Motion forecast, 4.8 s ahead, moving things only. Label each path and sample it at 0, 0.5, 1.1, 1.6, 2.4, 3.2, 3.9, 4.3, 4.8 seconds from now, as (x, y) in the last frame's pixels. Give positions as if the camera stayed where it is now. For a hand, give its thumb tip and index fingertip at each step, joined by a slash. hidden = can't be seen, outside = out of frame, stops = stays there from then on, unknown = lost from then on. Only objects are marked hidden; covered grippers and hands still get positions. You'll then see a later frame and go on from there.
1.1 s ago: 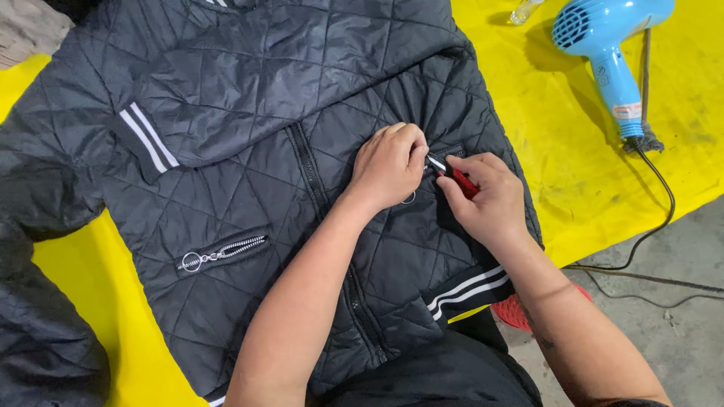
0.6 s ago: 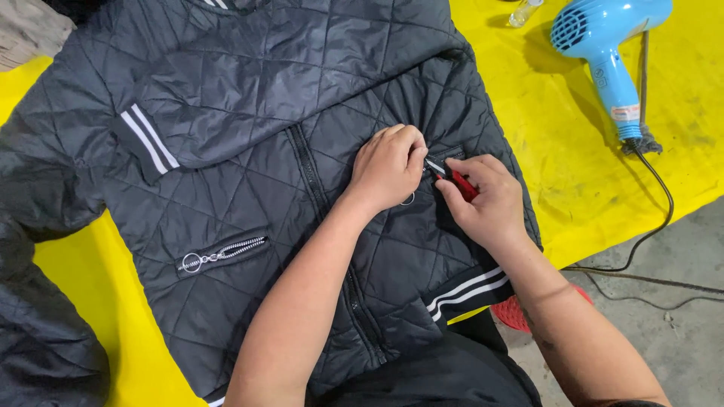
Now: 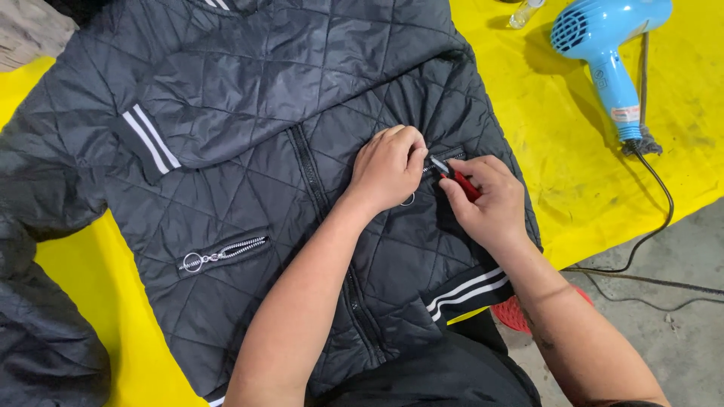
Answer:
red thread snips: (457, 179) (456, 179) (510, 166) (510, 162) (508, 162) (508, 164) (520, 167) (498, 173) (489, 179)
left hand: (419, 151)/(417, 158) (421, 153)/(417, 158) (434, 167)/(435, 161) (428, 153)/(428, 163) (442, 148)/(440, 164) (445, 141)/(442, 155) (453, 151)/(448, 151) (450, 156)/(446, 154) (449, 151)/(457, 153)
right hand: (444, 178)/(454, 162) (442, 179)/(449, 163) (534, 154)/(517, 139) (491, 148)/(486, 141) (487, 153)/(481, 145) (485, 153)/(480, 147) (537, 147)/(523, 121) (482, 178)/(495, 152) (471, 180)/(485, 157)

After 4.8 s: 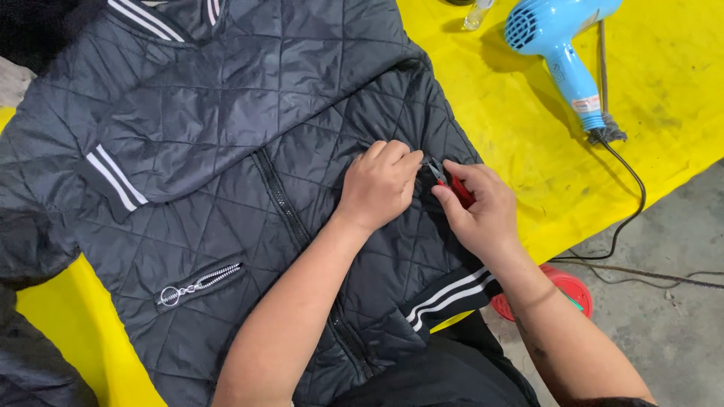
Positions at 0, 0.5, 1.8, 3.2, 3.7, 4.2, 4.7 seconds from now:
red thread snips: (454, 183) (455, 185) (454, 185) (459, 166) (485, 145) (489, 170) (489, 170)
left hand: (410, 160)/(419, 160) (413, 161)/(421, 160) (415, 162)/(420, 160) (321, 240)/(312, 209) (324, 257)/(313, 220) stops
right hand: (435, 185)/(448, 162) (439, 183)/(450, 166) (438, 183)/(448, 170) (455, 174)/(459, 135) (480, 149)/(482, 121) (417, 278)/(411, 256) (504, 234)/(502, 223)

